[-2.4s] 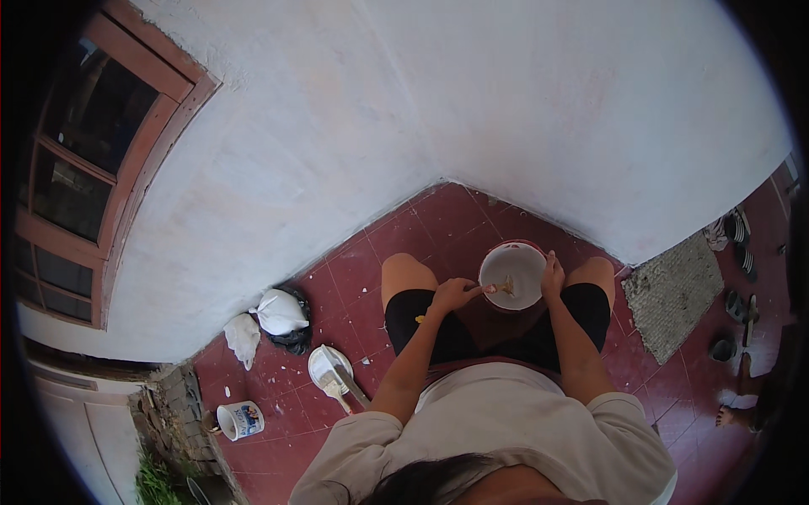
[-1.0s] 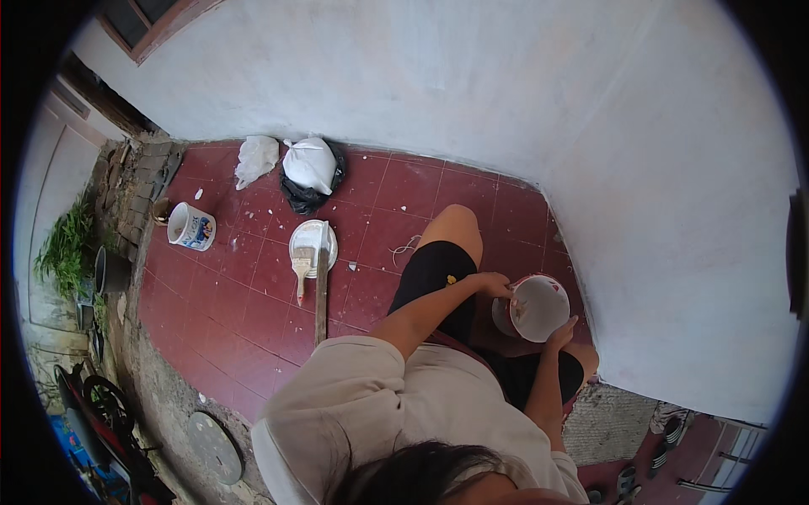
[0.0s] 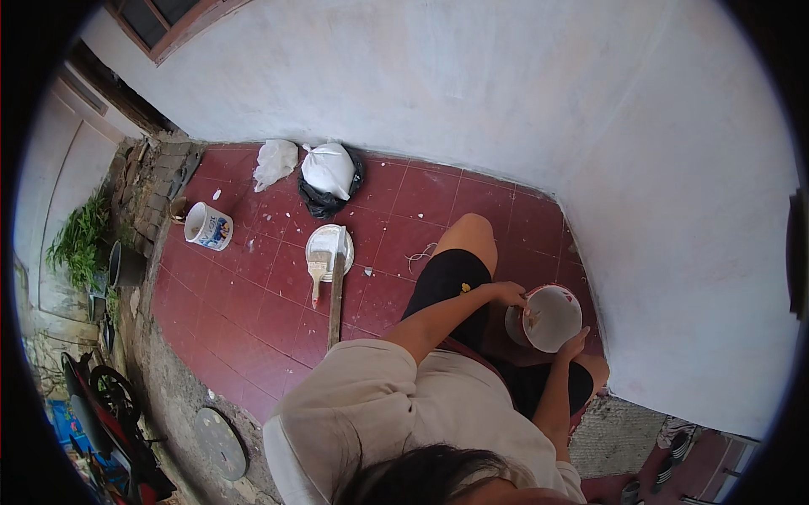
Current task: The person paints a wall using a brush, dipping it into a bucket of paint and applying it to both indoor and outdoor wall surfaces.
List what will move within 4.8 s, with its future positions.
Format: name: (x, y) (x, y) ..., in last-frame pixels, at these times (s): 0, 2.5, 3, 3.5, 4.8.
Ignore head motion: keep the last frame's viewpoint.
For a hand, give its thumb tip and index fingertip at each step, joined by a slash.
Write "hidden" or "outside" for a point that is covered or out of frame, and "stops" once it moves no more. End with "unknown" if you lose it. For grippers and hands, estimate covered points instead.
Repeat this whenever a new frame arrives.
white paint bucket with red rim: (547, 318) (537, 302) (538, 300) (536, 307) (569, 306)
small paintbrush with red-tipped wooden handle: (531, 313) (527, 308) (528, 308) (525, 311) (572, 308)
right hand: (589, 323)/(579, 322) (583, 314)/(572, 313) (581, 309)/(572, 309) (581, 316)/(572, 316) (568, 313)/(573, 306)

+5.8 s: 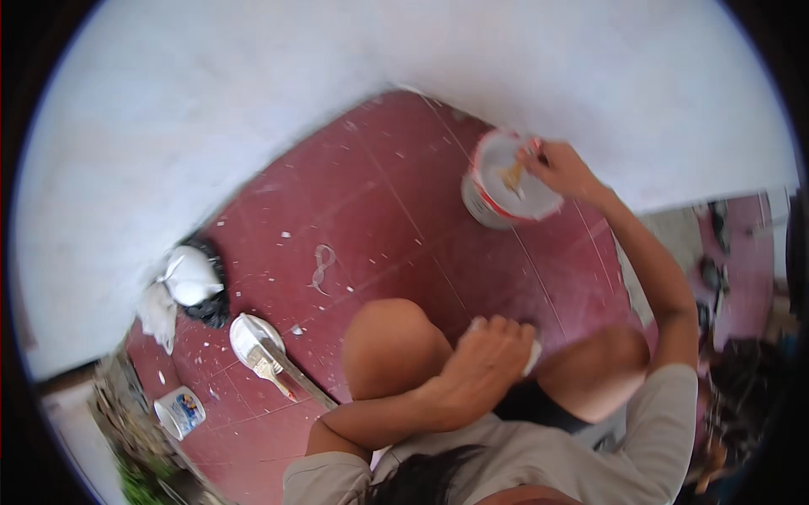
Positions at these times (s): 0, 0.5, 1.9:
small paintbrush with red-tipped wooden handle: (517, 169) (532, 166) (562, 157)
left hand: (518, 357)/(517, 341) (532, 350)/(525, 323) (526, 353)/(524, 316)
right hand: (522, 151)/(539, 160) (547, 144)/(540, 152) (575, 162)/(571, 150)

